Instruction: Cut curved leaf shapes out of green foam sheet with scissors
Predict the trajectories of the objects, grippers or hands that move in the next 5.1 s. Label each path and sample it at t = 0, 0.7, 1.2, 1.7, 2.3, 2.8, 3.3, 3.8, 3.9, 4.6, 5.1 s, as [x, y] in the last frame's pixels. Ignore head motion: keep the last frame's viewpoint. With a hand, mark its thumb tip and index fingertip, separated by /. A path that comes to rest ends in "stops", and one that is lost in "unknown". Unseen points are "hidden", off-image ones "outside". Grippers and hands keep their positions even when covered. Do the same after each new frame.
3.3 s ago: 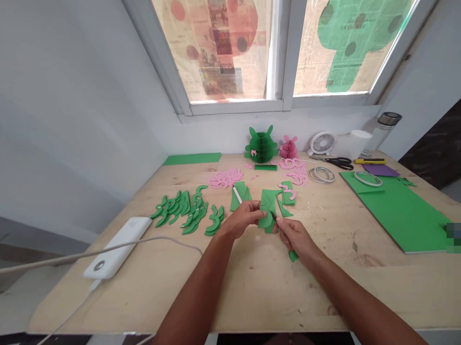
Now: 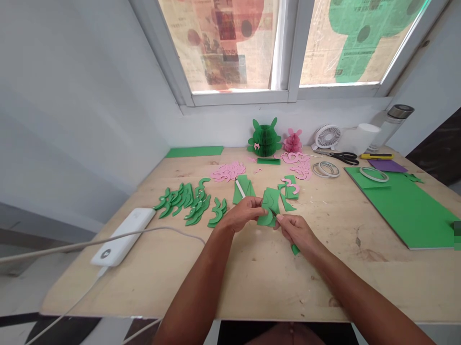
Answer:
small scissors: [275, 215] [275, 215] [274, 215] [275, 215] [275, 215] [275, 216] [277, 212] [278, 212] [279, 211] [282, 210] [282, 208]
left hand: [269, 214]/[271, 217] [267, 214]/[268, 215] [268, 215]/[269, 216] [269, 215]/[268, 219] [268, 215]/[268, 218] [269, 215]/[269, 217] [273, 212]/[273, 213] [271, 201]/[264, 209] [271, 202]/[265, 210] [273, 205]/[266, 209] [273, 203]/[268, 206]

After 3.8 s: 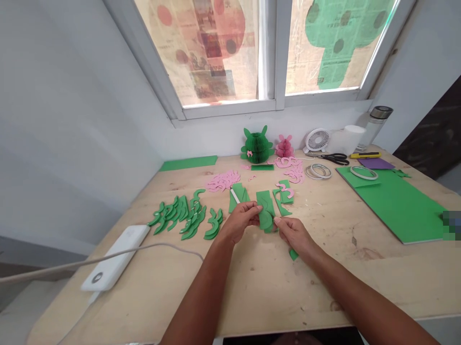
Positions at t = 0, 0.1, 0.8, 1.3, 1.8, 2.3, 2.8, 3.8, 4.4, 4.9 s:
small scissors: [273, 218] [274, 217] [277, 215] [277, 213] [277, 213] [277, 213] [278, 213] [280, 214] [284, 216] [285, 217]
left hand: [265, 207]/[259, 216] [265, 208]/[260, 216] [267, 211]/[261, 216] [267, 209]/[263, 212] [267, 211]/[262, 211] [263, 207]/[257, 209] [267, 210]/[262, 211] [270, 212]/[267, 215] [276, 214]/[275, 222] [278, 216]/[277, 223]
right hand: [275, 217]/[275, 232] [276, 217]/[279, 233] [278, 214]/[279, 231] [278, 215]/[276, 228] [278, 215]/[275, 231] [280, 213]/[276, 228] [280, 213]/[277, 228] [281, 212]/[286, 233] [280, 214]/[284, 231] [280, 214]/[280, 230]

